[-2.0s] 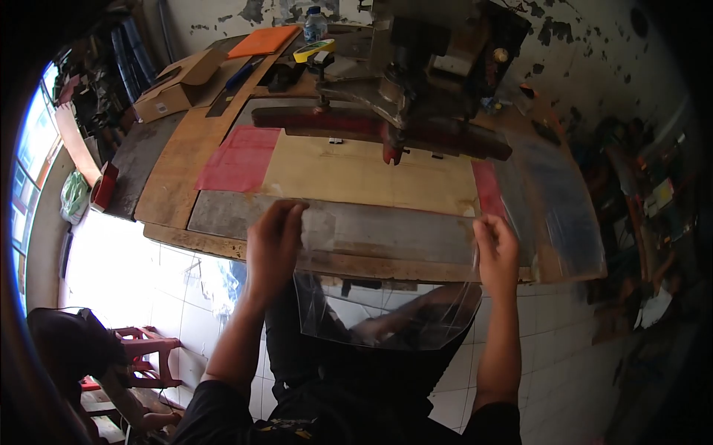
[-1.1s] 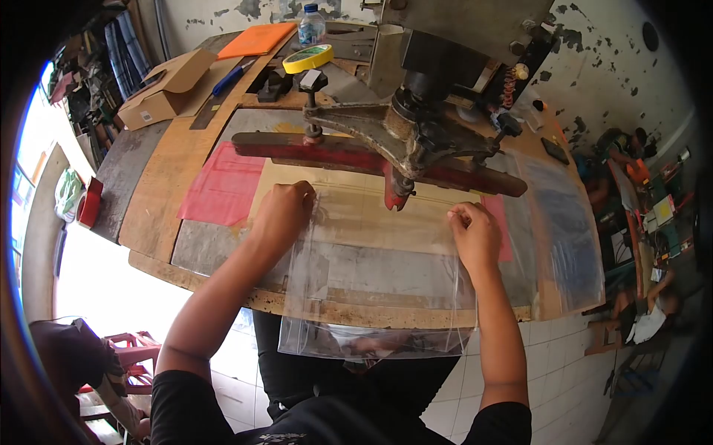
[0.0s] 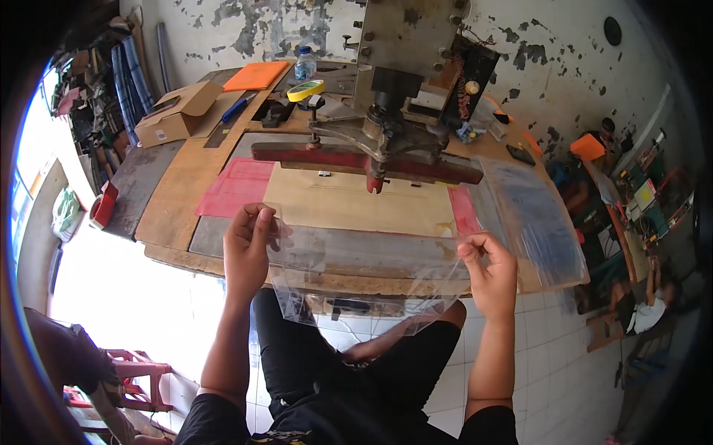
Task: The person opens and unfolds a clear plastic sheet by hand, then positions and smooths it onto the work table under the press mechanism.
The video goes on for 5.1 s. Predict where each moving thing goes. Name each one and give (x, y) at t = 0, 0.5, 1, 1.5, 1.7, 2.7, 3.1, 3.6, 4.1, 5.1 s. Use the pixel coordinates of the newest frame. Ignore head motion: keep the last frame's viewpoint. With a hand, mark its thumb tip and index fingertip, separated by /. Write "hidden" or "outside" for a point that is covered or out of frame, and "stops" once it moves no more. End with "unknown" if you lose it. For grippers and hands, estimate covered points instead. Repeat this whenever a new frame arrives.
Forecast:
clear plastic sheet: (368, 276) (352, 320) (344, 331) (350, 313) (349, 307) (353, 315) (356, 313) (350, 308) (350, 292) (358, 283)
left hand: (267, 210)/(274, 213) (238, 230)/(246, 224) (234, 251)/(245, 245) (254, 229)/(268, 236) (255, 229)/(269, 235) (256, 231)/(267, 239) (255, 230)/(267, 238) (256, 233)/(267, 240) (271, 230)/(283, 236) (287, 220)/(304, 226)
right hand: (460, 244)/(461, 247) (459, 295)/(469, 278) (467, 282)/(474, 274) (456, 276)/(476, 236) (460, 271)/(466, 242) (455, 286)/(469, 285) (463, 268)/(468, 269) (462, 272)/(469, 256) (456, 247)/(452, 245) (465, 232)/(463, 235)

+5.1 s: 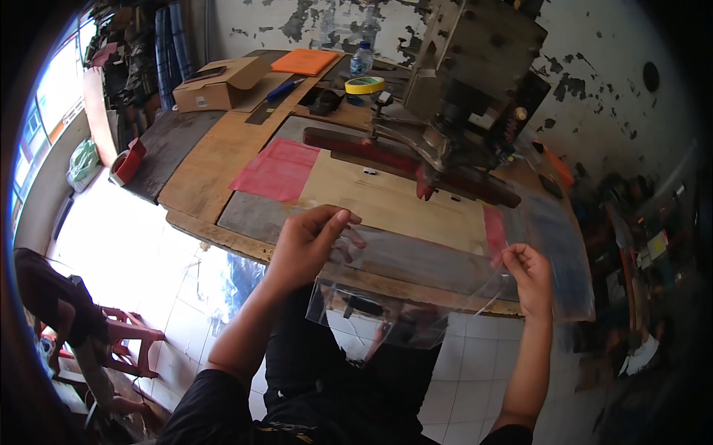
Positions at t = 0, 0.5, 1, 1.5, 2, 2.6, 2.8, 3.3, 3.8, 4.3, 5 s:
clear plastic sheet: (401, 286) (399, 281) (407, 257) (404, 257) (406, 258) (406, 281) (404, 286) (399, 286) (405, 290) stops
left hand: (346, 211)/(358, 221) (348, 199)/(347, 207) (361, 187)/(353, 181) (361, 191)/(358, 189) (360, 196)/(358, 187) (326, 218)/(326, 197) (316, 218)/(314, 194) (302, 211)/(309, 211) (305, 216)/(312, 215) (294, 213)/(305, 205) (287, 213)/(298, 205)
right hand: (505, 252)/(502, 254) (486, 236)/(483, 239) (463, 218)/(468, 219) (463, 218)/(465, 217) (462, 223)/(466, 216) (497, 256)/(496, 262) (502, 257)/(499, 265) (482, 282)/(489, 272) (493, 273)/(491, 276) (489, 280)/(500, 254) (491, 283)/(503, 261)

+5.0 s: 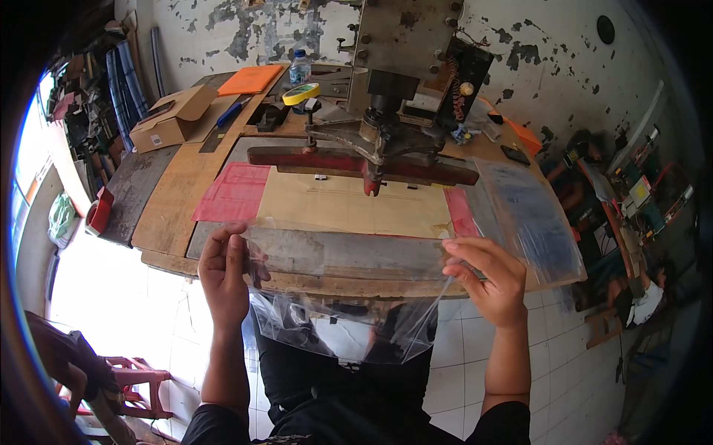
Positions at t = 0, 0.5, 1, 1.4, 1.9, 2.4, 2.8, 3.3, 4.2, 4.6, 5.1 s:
clear plastic sheet: (348, 295) (347, 296) (350, 299) (351, 306) (355, 303) (357, 299) (355, 297) (351, 304) (367, 283) (373, 280) (370, 258)
left hand: (232, 237)/(242, 227) (235, 238)/(244, 228) (240, 238)/(250, 229) (246, 233)/(257, 227) (246, 238)/(254, 233) (247, 244)/(253, 237) (248, 246)/(255, 239) (253, 242)/(261, 237) (295, 221)/(305, 220) (300, 214)/(304, 216) (308, 203)/(307, 200)
right hand: (446, 269)/(451, 245) (437, 286)/(433, 244) (438, 287)/(444, 266) (443, 307)/(456, 291) (459, 263)/(455, 266) (462, 270)/(459, 260) (459, 267)/(457, 263) (455, 266)/(453, 254) (454, 226)/(453, 226) (449, 215)/(447, 212) (423, 210)/(425, 206)

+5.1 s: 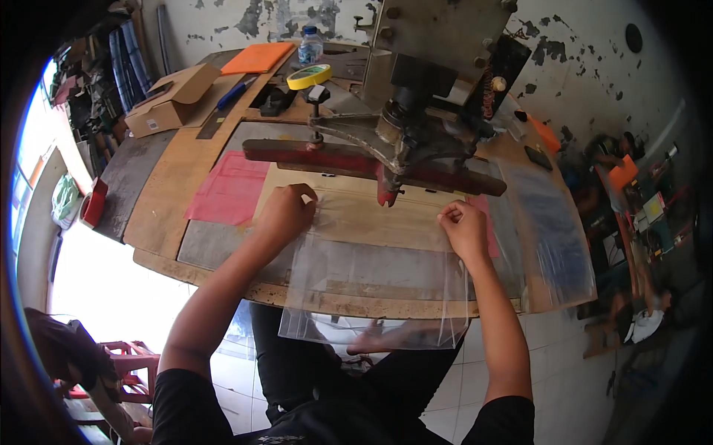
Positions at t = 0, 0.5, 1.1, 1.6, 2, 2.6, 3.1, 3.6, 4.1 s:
clear plastic sheet: (379, 270) (374, 265) (376, 263) (375, 266) (371, 267) (368, 262) (366, 264) (365, 264) (372, 269)

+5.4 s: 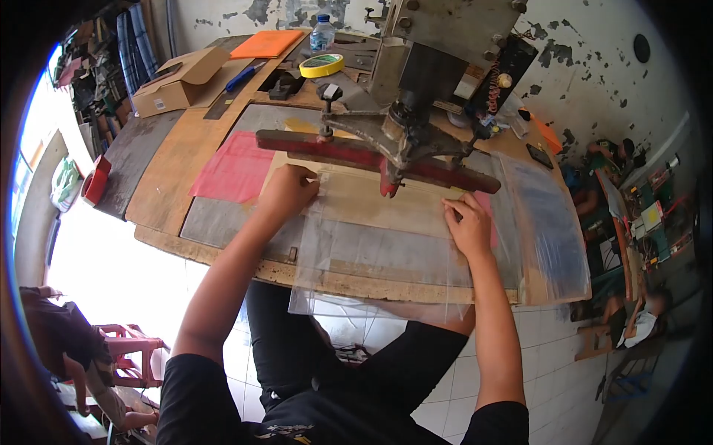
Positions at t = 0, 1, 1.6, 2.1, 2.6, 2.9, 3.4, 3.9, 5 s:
left hand: (315, 184)/(314, 180) (316, 185)/(319, 177) (316, 188)/(318, 180) (319, 184)/(321, 175) (316, 185)/(317, 177) (310, 198)/(313, 187) (258, 218)/(260, 212) (258, 220)/(259, 215) unknown
right hand: (448, 209)/(446, 202) (449, 207)/(446, 197) (449, 206)/(445, 195) (450, 205)/(447, 196) (453, 212)/(449, 202) (460, 221)/(459, 214) (476, 245)/(478, 241) stops

